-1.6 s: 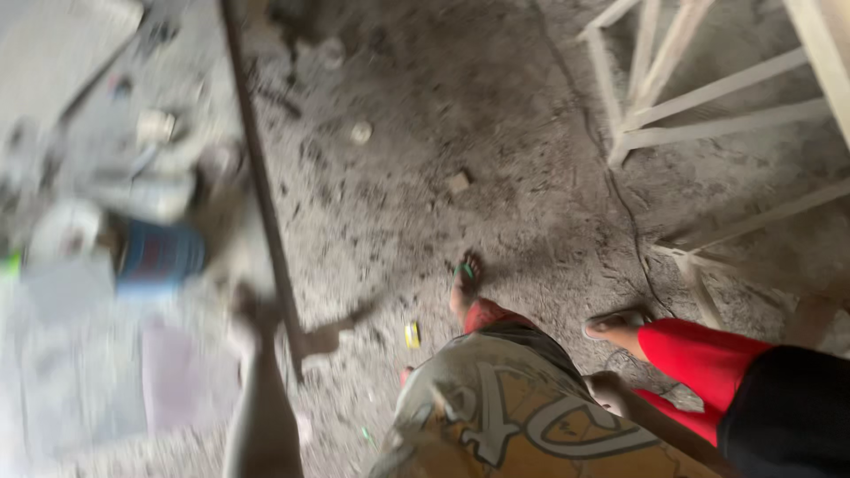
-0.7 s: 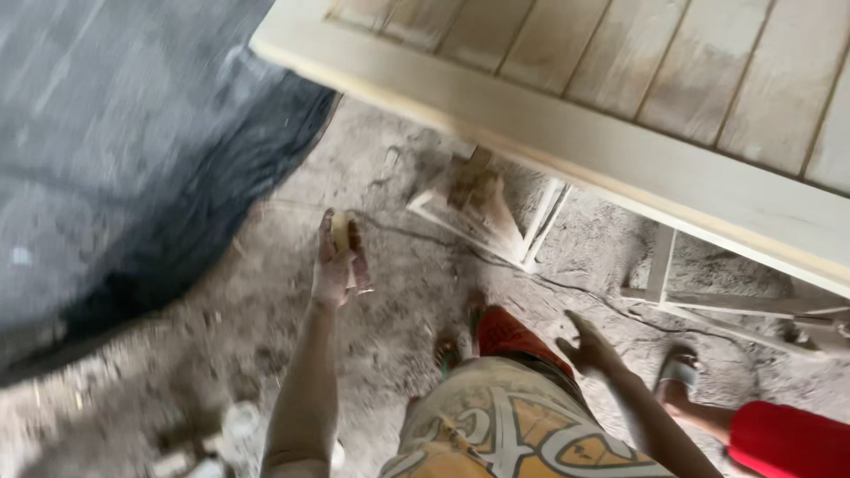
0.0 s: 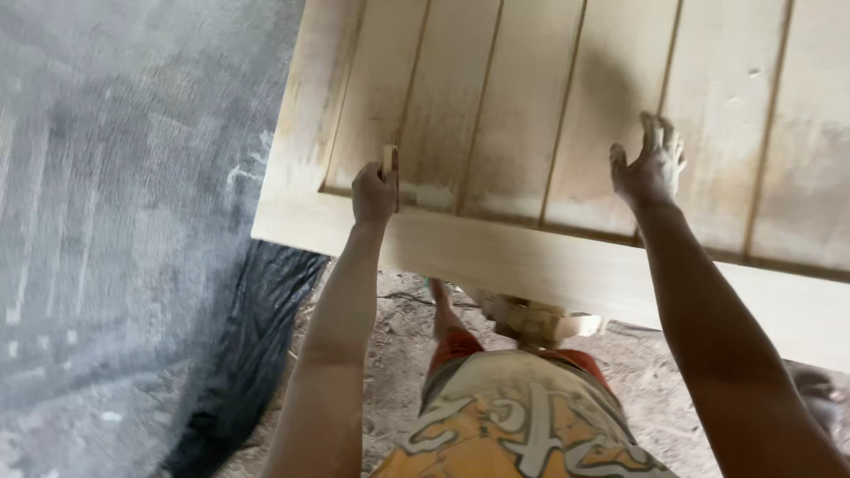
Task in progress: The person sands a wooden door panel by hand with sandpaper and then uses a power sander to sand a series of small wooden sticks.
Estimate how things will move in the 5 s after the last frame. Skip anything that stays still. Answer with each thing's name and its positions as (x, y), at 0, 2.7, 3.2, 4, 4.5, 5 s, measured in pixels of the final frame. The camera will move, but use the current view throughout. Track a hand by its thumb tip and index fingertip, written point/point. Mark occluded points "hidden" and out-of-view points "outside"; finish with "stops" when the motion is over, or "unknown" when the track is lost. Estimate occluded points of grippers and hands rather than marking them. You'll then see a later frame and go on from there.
small sanding block with sandpaper: (390, 167) (391, 82) (388, 142) (381, 49) (390, 165) (403, 152)
left hand: (390, 169)/(383, 175) (400, 92)/(386, 89) (397, 146)/(386, 127) (387, 74)/(369, 59) (394, 184)/(383, 168) (408, 169)/(396, 161)

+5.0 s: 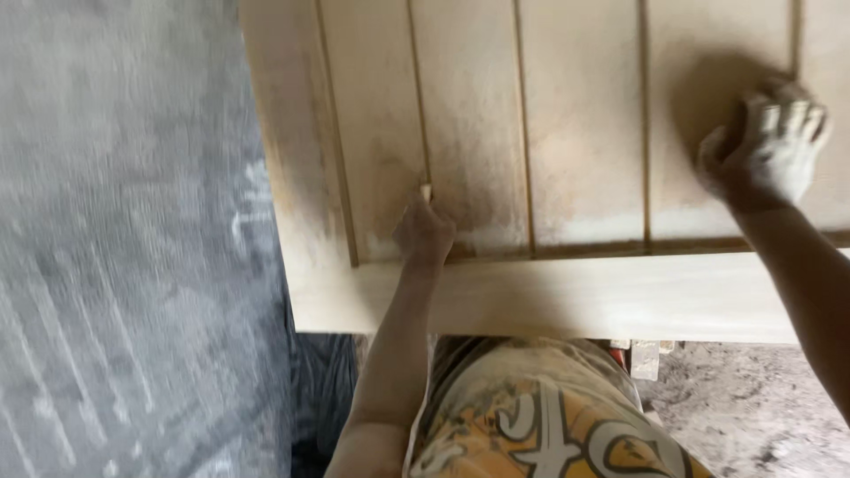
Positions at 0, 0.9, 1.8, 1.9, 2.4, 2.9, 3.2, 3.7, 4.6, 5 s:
small sanding block with sandpaper: (426, 197) (413, 274) (400, 172) (406, 132) (423, 159) (423, 239) (423, 239) (423, 239) (423, 239) hidden
left hand: (435, 212)/(423, 207) (399, 256)/(398, 276) (376, 214)/(357, 180) (379, 215)/(361, 179) (376, 175)/(360, 148) (386, 203)/(378, 171) (376, 218)/(369, 186) (297, 287)/(286, 273) (622, 364)/(639, 355) (795, 290)/(811, 281)
right hand: (743, 145)/(747, 119) (474, 280)/(483, 224) (398, 183)/(396, 178) (407, 144)/(407, 140) (413, 191)/(423, 184) (419, 318)/(446, 294) outside/(517, 466) outside outside outside

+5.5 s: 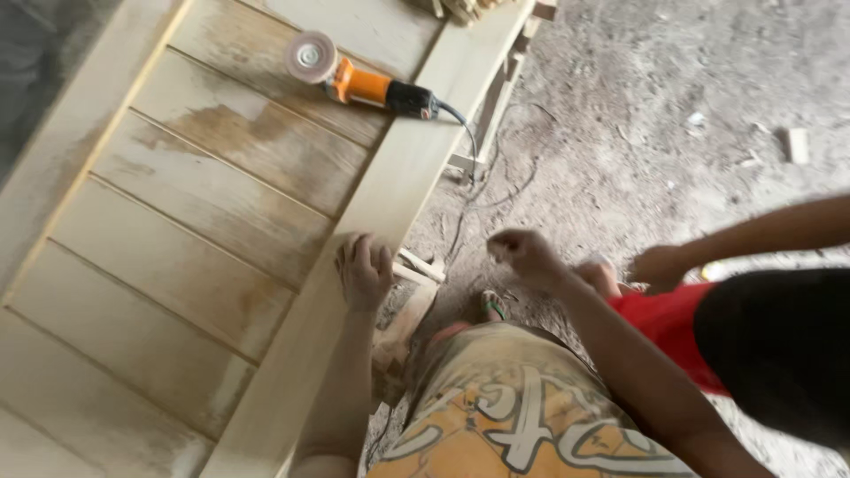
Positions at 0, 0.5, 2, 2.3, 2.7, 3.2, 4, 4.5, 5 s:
orange and black power sander: (361, 84) (361, 84) (295, 375) (292, 372) (295, 362) stops
thin wooden stick: hidden hidden (216, 475) (214, 468) (198, 476) (187, 461) (193, 454) (211, 437) (180, 458)
left hand: (383, 247)/(370, 234) (319, 453)/(307, 443) (331, 469)/outside (331, 467)/outside (332, 467)/outside (333, 464)/outside (328, 469)/outside stops
right hand: (493, 245)/(490, 246) (437, 137)/(447, 144) (257, 453)/(265, 435) (258, 454)/(267, 435) (225, 452)/(241, 436) (210, 438)/(238, 421) (224, 433)/(249, 414) (243, 416)/(271, 405) (214, 433)/(240, 423)

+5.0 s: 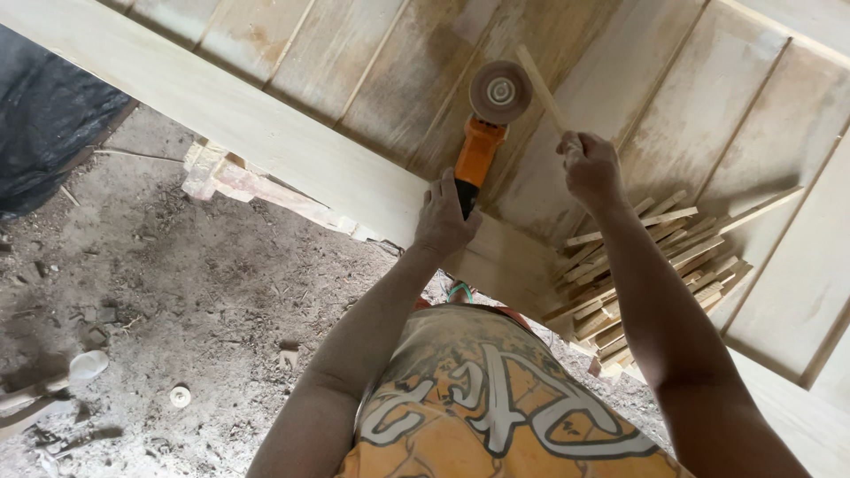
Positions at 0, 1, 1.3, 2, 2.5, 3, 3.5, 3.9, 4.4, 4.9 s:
thin wooden stick: (543, 93) (543, 82) (529, 82) (548, 119) (544, 81) (528, 71) (536, 83) (539, 87) (535, 96) (519, 73)
right hand: (571, 133)/(559, 151) (556, 108)/(558, 119) (549, 119)/(555, 133) (566, 164)/(571, 183) (561, 134)/(563, 136) (546, 109)/(550, 121) (549, 111)/(554, 125) (552, 133)/(555, 150) (555, 136)/(561, 149) (541, 113)/(547, 124)

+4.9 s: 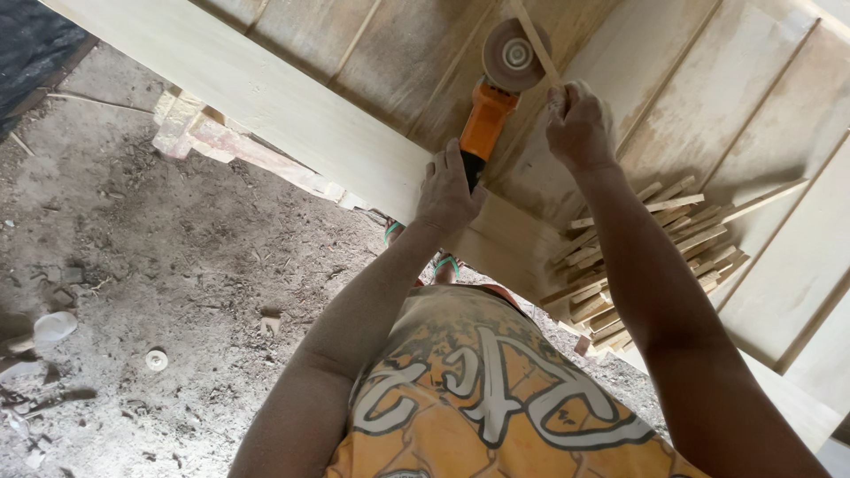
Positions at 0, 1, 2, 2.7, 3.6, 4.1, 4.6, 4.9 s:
thin wooden stick: (537, 45) (542, 58) (572, 55) (551, 68) (538, 70) (548, 62) (566, 74) (567, 71)
right hand: (556, 91)/(560, 104) (562, 93)/(556, 110) (599, 101)/(576, 125) (566, 120)/(570, 122) (566, 120)/(570, 99) (572, 117)/(579, 97) (583, 131)/(592, 109) (584, 130)/(591, 108)

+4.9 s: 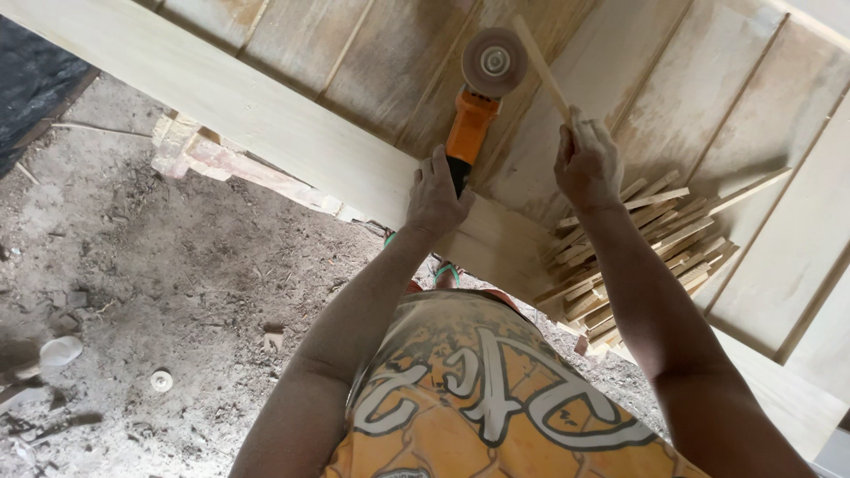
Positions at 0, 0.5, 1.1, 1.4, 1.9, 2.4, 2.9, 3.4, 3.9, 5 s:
thin wooden stick: (545, 72) (536, 78) (588, 90) (586, 83) (526, 84) (523, 78) (534, 78) (515, 63) (517, 66) (505, 68)
right hand: (564, 128)/(570, 107) (555, 132)/(560, 112) (607, 153)/(584, 156) (608, 154)/(580, 160) (545, 132)/(546, 112) (548, 124)/(549, 101) (553, 126)/(554, 107) (538, 108)/(537, 95) (536, 109)/(545, 107) (527, 112)/(537, 110)

